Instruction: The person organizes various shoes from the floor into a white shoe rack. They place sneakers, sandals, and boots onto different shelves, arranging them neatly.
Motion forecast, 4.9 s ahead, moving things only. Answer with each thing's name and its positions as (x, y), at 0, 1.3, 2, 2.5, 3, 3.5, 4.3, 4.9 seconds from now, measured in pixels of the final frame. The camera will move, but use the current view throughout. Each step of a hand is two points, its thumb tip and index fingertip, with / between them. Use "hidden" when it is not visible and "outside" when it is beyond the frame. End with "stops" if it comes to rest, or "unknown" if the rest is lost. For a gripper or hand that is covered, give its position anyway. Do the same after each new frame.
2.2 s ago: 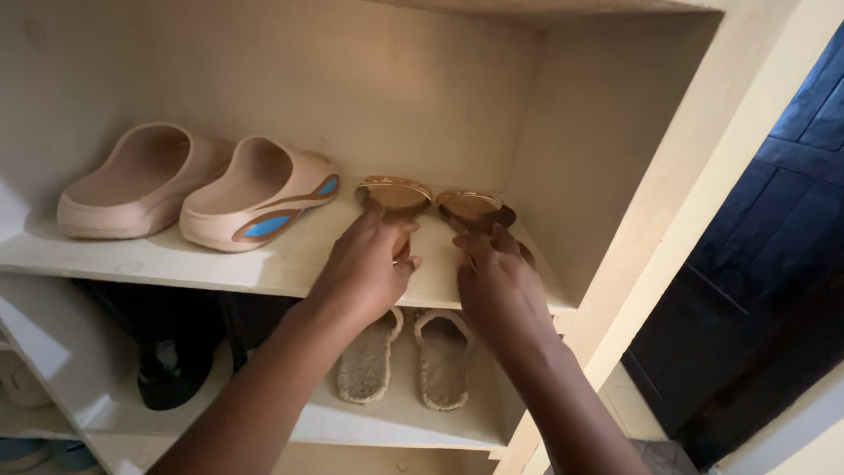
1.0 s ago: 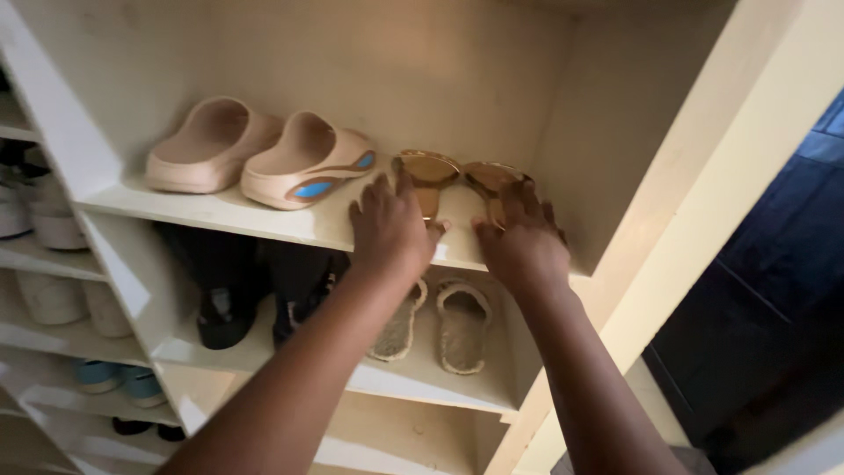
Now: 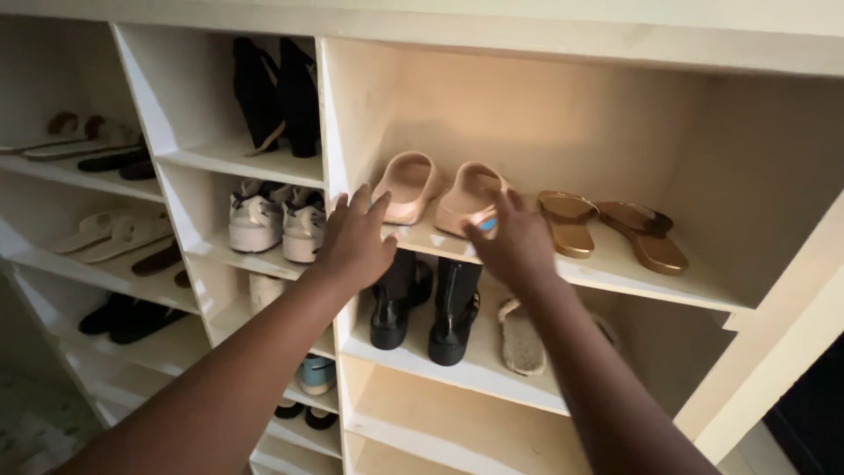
pink clog with blue accent: (406, 187) (406, 187) (406, 187) (398, 177) (392, 185) (378, 203) stops
pink clog with blue accent: (472, 199) (472, 199) (472, 199) (461, 187) (445, 197) (429, 206) stops
beige fuzzy slipper: (521, 338) (521, 338) (521, 338) (521, 338) (521, 338) (521, 338) (535, 349) (537, 346)
beige fuzzy slipper: (603, 330) (603, 330) (603, 330) (603, 330) (603, 330) (603, 330) (592, 363) (593, 360)
left hand: (396, 240)/(389, 195) (600, 254)/(584, 224) (622, 239)/(602, 207) (409, 210)/(405, 190) (405, 222)/(404, 188) (532, 400)/(535, 353) (554, 394)/(544, 357) (559, 393)/(542, 353)
right hand: (469, 228)/(493, 196) (629, 260)/(625, 234) (632, 253)/(633, 220) (442, 214)/(459, 189) (416, 233)/(426, 213) (554, 386)/(567, 364) (578, 396)/(582, 367) (581, 398)/(588, 371)

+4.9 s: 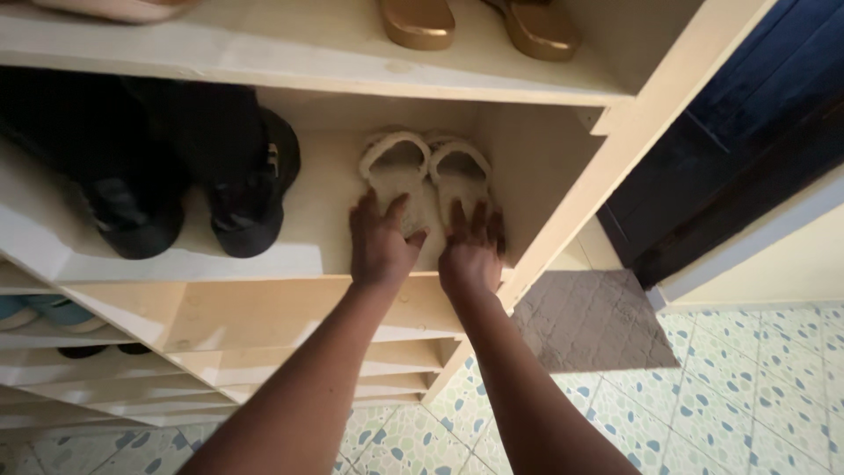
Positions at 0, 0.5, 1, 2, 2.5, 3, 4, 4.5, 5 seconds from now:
black boot: (116, 172) (116, 172) (117, 156) (90, 152) (11, 169) stops
black boot: (241, 172) (241, 172) (228, 159) (201, 159) (174, 164) stops
left hand: (426, 235)/(403, 193) (332, 269)/(300, 224) (175, 223)/(85, 184) (150, 256)/(80, 205) outside outside outside outside outside
right hand: (450, 233)/(457, 203) (381, 232)/(423, 186) (190, 223)/(276, 164) (197, 258)/(262, 190) outside outside/(15, 172) outside outside outside

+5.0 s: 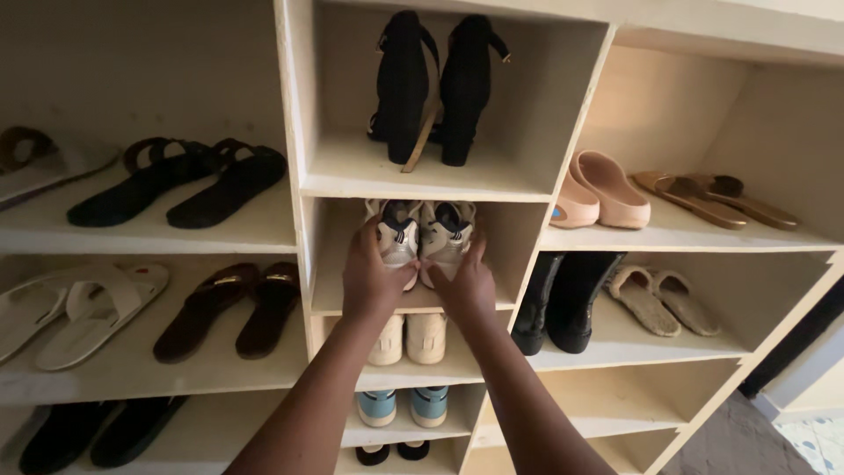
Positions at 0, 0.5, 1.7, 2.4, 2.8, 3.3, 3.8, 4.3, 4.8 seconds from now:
black high-heeled shoe: (402, 87) (402, 87) (423, 83) (414, 96) (417, 86) (411, 80) (413, 92) hidden hidden
blue sneaker: (377, 406) (377, 406) (377, 406) (377, 406) (377, 406) (377, 406) (377, 406) (377, 406) (413, 400)
blue sneaker: (430, 405) (430, 405) (430, 405) (430, 405) (430, 405) (430, 405) (430, 405) (430, 405) (464, 398)
left hand: (417, 262)/(378, 216) (417, 270)/(355, 218) (437, 124)/(400, 87) (427, 139)/(387, 92) (431, 138)/(386, 82) (435, 156)/(379, 95) (421, 215)/(392, 161) (406, 439)/(392, 411) (430, 396)/(405, 376)
right hand: (427, 268)/(482, 228) (425, 278)/(490, 230) (452, 116)/(499, 85) (441, 129)/(499, 101) (439, 138)/(512, 107) (432, 168)/(497, 122) (479, 244)/(488, 224) (468, 438)/(471, 429) (449, 402)/(479, 381)

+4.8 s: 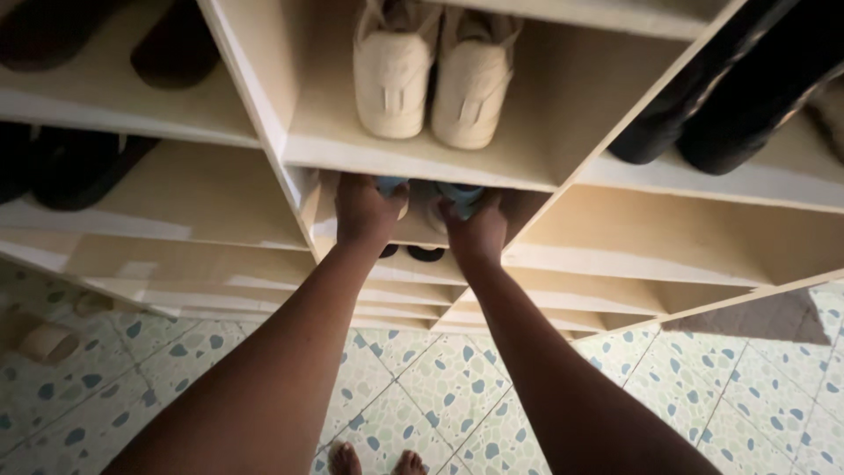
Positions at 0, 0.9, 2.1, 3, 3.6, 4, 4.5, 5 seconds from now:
blue sneaker: (458, 202) (437, 200) stops
black-rimmed flat shoe: (386, 251) (386, 251) (387, 248) (336, 246) stops
black-rimmed flat shoe: (425, 252) (425, 252) (415, 256) (367, 249) stops
left hand: (412, 190)/(382, 158) (383, 271)/(371, 231) (402, 259)/(367, 234) outside unknown
right hand: (437, 203)/(483, 185) (439, 265)/(450, 258) (400, 284)/(436, 241) outside unknown

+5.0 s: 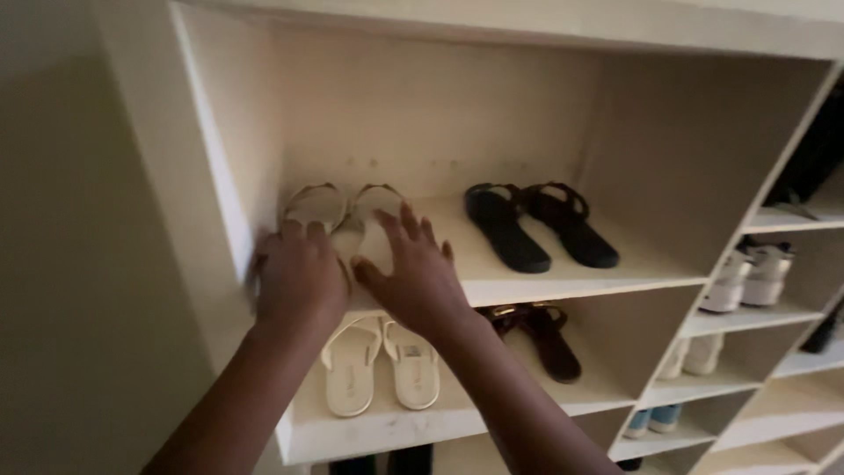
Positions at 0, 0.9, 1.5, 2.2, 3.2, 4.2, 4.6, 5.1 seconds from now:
white sandal with grey sole: (314, 222) (305, 241) stops
black strappy flat sandal: (505, 228) (520, 222) (529, 219) (522, 230) (513, 210) (523, 184) (528, 188) (529, 187)
black strappy flat sandal: (571, 224) (573, 219) (570, 215) (597, 237) stops
left hand: (340, 256)/(313, 235) (571, 270)/(542, 265) (582, 264)/(548, 240) (500, 256)/(475, 240) (470, 231)/(468, 229) (516, 246)/(520, 260) (539, 264)/(519, 236) (545, 235)/(514, 242)
right hand: (362, 259)/(391, 213) (574, 250)/(587, 226) (566, 244)/(584, 224) (581, 169)/(566, 161) (513, 246)/(518, 221) (534, 207)/(537, 197) stops

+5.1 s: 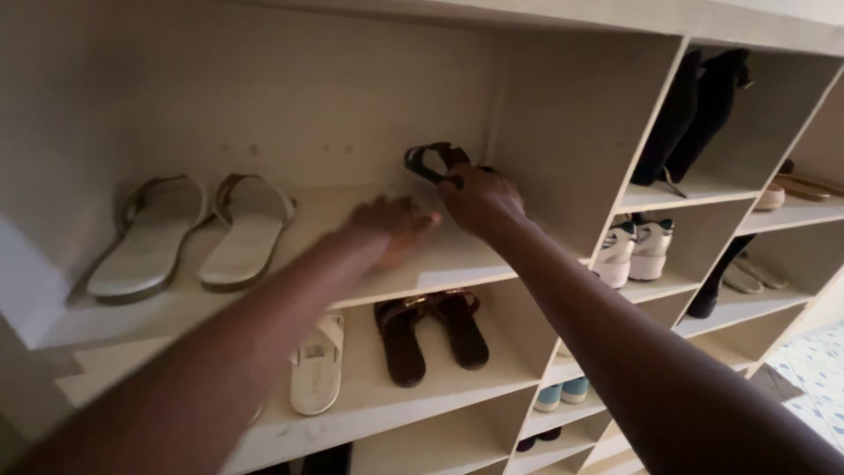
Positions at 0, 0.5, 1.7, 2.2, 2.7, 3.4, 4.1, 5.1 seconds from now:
black strappy flat sandal: (438, 165) (420, 188) (408, 243) stops
white cross-strap slide: (229, 394) (229, 394) (229, 394) (233, 385) (228, 386) (241, 373) stops
brown sandal with gold buckle: (401, 340) (401, 340) (401, 340) (401, 340) (401, 340) (401, 340) (401, 340) (441, 321)
brown sandal with gold buckle: (462, 329) (462, 329) (462, 329) (462, 329) (462, 329) (462, 329) (462, 329) (478, 309)
left hand: (449, 219)/(422, 227) (419, 250)/(420, 255) (345, 426)/(359, 380) (275, 424)/(200, 394) (269, 427)/(201, 400) (259, 429)/(218, 395) (416, 402)/(391, 364) (459, 357)/(422, 331)
right hand: (446, 185)/(456, 178) (422, 213)/(433, 198) (339, 466)/(363, 387) (285, 424)/(334, 360) (284, 420)/(331, 361) (304, 418)/(325, 368) (454, 411)/(469, 373) (464, 348)/(488, 309)

